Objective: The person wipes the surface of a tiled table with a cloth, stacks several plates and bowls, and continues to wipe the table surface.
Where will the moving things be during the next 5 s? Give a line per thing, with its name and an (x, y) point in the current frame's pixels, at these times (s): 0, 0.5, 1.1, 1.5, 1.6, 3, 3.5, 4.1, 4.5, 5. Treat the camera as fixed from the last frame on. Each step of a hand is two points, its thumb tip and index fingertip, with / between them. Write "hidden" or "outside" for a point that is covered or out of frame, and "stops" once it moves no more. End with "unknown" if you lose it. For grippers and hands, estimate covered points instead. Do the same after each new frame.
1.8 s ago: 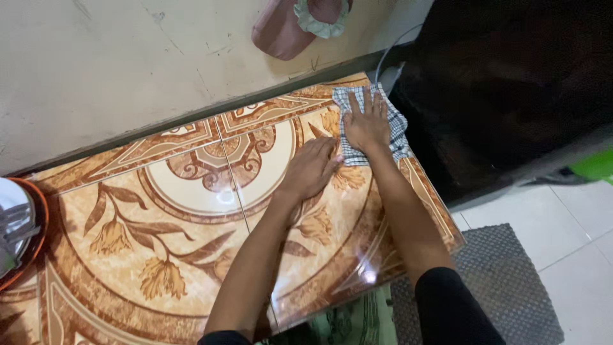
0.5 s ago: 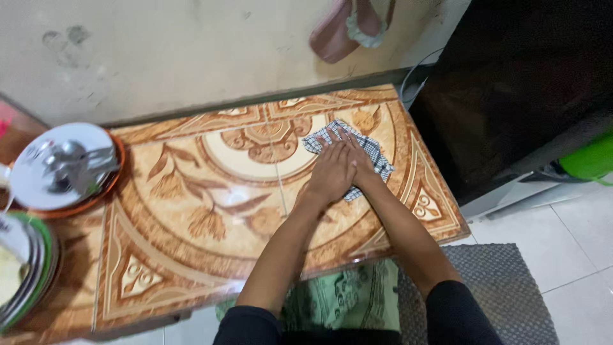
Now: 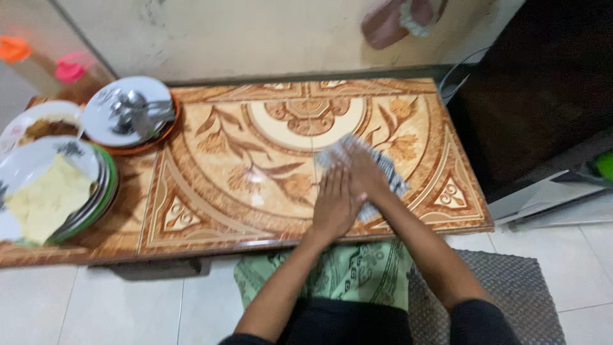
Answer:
checkered cloth: (362, 176) (339, 195) (328, 208) (315, 218) (329, 210) (300, 128) (358, 130) (426, 115) (423, 113) (417, 102)
left hand: (364, 194)/(344, 169) (303, 202)/(288, 182) (299, 202)/(286, 180) (301, 203)/(290, 181) (312, 206)/(301, 185) (287, 138)/(269, 113) (340, 132)/(328, 114) (382, 117)/(367, 106) (399, 126)/(388, 106) (397, 120)/(381, 99)
right hand: (332, 176)/(327, 153) (311, 192)/(305, 174) (297, 203)/(297, 175) (294, 225)/(286, 195) (306, 215)/(300, 189) (279, 133)/(275, 111) (340, 123)/(337, 108) (409, 104)/(416, 87) (402, 103)/(405, 88) (397, 92)/(403, 77)

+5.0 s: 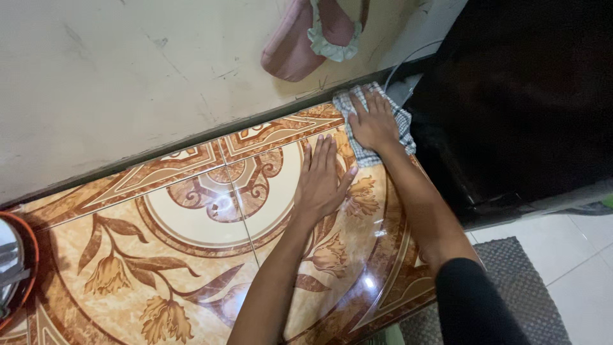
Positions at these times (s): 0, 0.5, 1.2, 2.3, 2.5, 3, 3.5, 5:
checkered cloth: (374, 124) (365, 127) (357, 129) (379, 159) (382, 153) (388, 171) (390, 185) (316, 284)
left hand: (356, 168)/(330, 139) (360, 166)/(330, 137) (363, 170)/(334, 136) (361, 175)/(337, 143) (361, 175)/(335, 139) (360, 173)/(333, 142) (357, 173)/(333, 142) (281, 274)/(265, 257)
right hand: (348, 118)/(350, 96) (340, 117)/(345, 96) (329, 129)/(322, 106) (348, 157)/(345, 131) (356, 142)/(360, 117) (362, 161)/(363, 135) (359, 175)/(359, 146) (282, 301)/(272, 263)

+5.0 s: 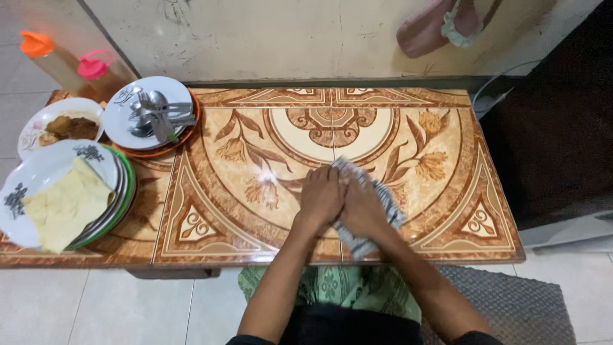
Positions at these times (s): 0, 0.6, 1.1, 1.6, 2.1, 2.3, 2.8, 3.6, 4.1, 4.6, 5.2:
checkered cloth: (365, 206) (367, 126) (321, 126) (300, 173) (350, 210) (353, 196) (346, 143) (331, 122) (281, 166) (283, 225) (287, 209)
left hand: (344, 184)/(334, 172) (347, 105)/(336, 93) (297, 113)/(283, 102) (273, 171)/(256, 159) (326, 206)/(306, 187) (331, 185)/(315, 167) (324, 125)/(311, 112) (304, 109)/(292, 98) (250, 166)/(234, 154) (278, 264)/(265, 233) (258, 228)/(247, 216)
right hand: (336, 208)/(336, 181) (339, 110)/(338, 97) (289, 115)/(283, 104) (265, 179)/(259, 162) (314, 217)/(308, 191) (319, 193)/(317, 171) (314, 136)/(312, 116) (301, 117)/(297, 100) (243, 173)/(236, 156) (284, 252)/(275, 216) (301, 202)/(301, 194)

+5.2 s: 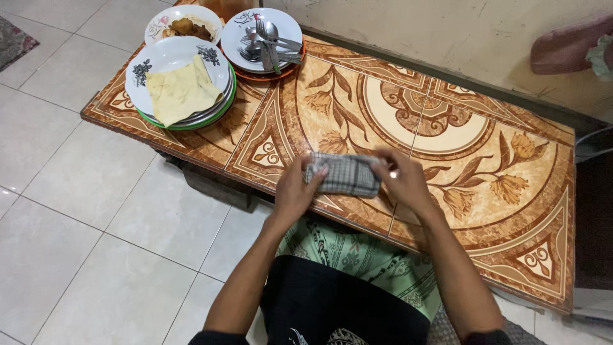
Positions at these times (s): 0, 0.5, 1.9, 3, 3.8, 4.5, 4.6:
checkered cloth: (343, 174) (311, 168) (287, 174) (287, 174) (271, 161) (212, 128) (212, 128)
pale yellow cloth: (181, 91) (181, 91) (224, 116) (337, 109) (339, 96) stops
white scalloped plate with dark flowers: (177, 78) (177, 78) (216, 101) (335, 93) (335, 81) (338, 90) (345, 89)
stack of white and green plates: (183, 89) (183, 89) (221, 114) (333, 105) (332, 90) (334, 97) (339, 95)
left hand: (324, 177)/(315, 164) (293, 161)/(286, 149) (167, 118)/(186, 109) (286, 98)/(293, 102) (282, 163)/(264, 145) (296, 105)/(288, 102) (294, 97)/(291, 95)
right hand: (372, 170)/(371, 164) (321, 163)/(332, 149) (270, 91)/(259, 98) (383, 95)/(368, 99) (288, 164)/(294, 153) (318, 137)/(318, 123) (321, 136)/(322, 121)

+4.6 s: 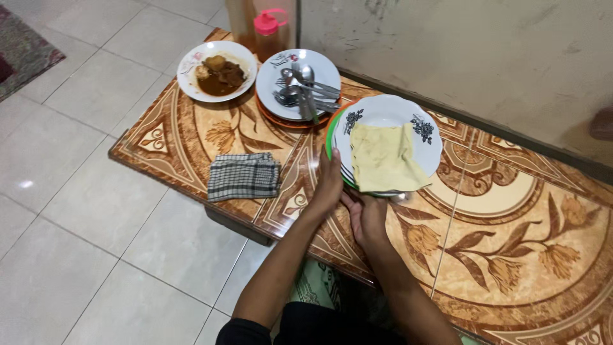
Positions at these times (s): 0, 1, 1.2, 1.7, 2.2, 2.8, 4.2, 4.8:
pale yellow cloth: (387, 157) (402, 130) (402, 130) (403, 128) (419, 123) (321, 98) (292, 90) (463, 247)
white scalloped plate with dark flowers: (389, 143) (401, 117) (400, 114) (399, 112) (412, 110) (316, 82) (274, 79) (444, 251)
stack of white and green plates: (382, 149) (395, 125) stops
left hand: (335, 149)/(327, 140) (365, 139)/(339, 121) (363, 120)/(346, 103) (352, 109)/(347, 110) (355, 90)/(350, 91) (281, 93)/(287, 86) (233, 76)/(230, 62) (406, 235)/(399, 208)
right hand: (358, 189)/(358, 172) (392, 187)/(390, 197) (419, 126)/(436, 131) (427, 126)/(459, 117) (450, 116)/(455, 115) (351, 86)/(380, 84) (299, 95)/(303, 54) (443, 214)/(448, 207)

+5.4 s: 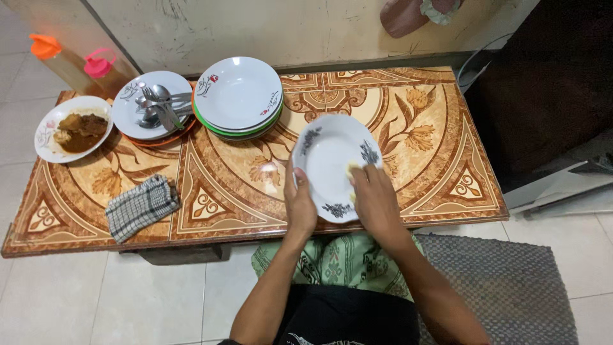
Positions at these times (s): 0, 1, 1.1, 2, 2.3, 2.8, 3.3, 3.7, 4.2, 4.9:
pale yellow cloth: (355, 179) (346, 182) (348, 167) (322, 171) (319, 184) (342, 176) (358, 158) (330, 181) (320, 180) (368, 165)
white scalloped plate with dark flowers: (336, 168) (354, 155) (358, 154) (343, 152) (337, 156) (325, 161) (318, 156) (315, 151) (320, 156) (335, 158)
left hand: (295, 168)/(297, 150) (320, 163)/(315, 151) (323, 160)/(315, 151) (313, 172)/(302, 155) (295, 171)/(307, 160) (286, 181)/(298, 166) (282, 172)/(292, 159) (279, 168)/(294, 154) (282, 169)/(296, 157) (301, 162)/(302, 165)
right hand: (355, 184)/(353, 172) (346, 185)/(341, 169) (348, 185)/(337, 168) (327, 170)/(321, 157) (314, 179)/(308, 166) (342, 174)/(342, 167) (355, 164)/(352, 156) (329, 182)/(324, 175) (313, 186)/(312, 173) (358, 161)/(373, 159)

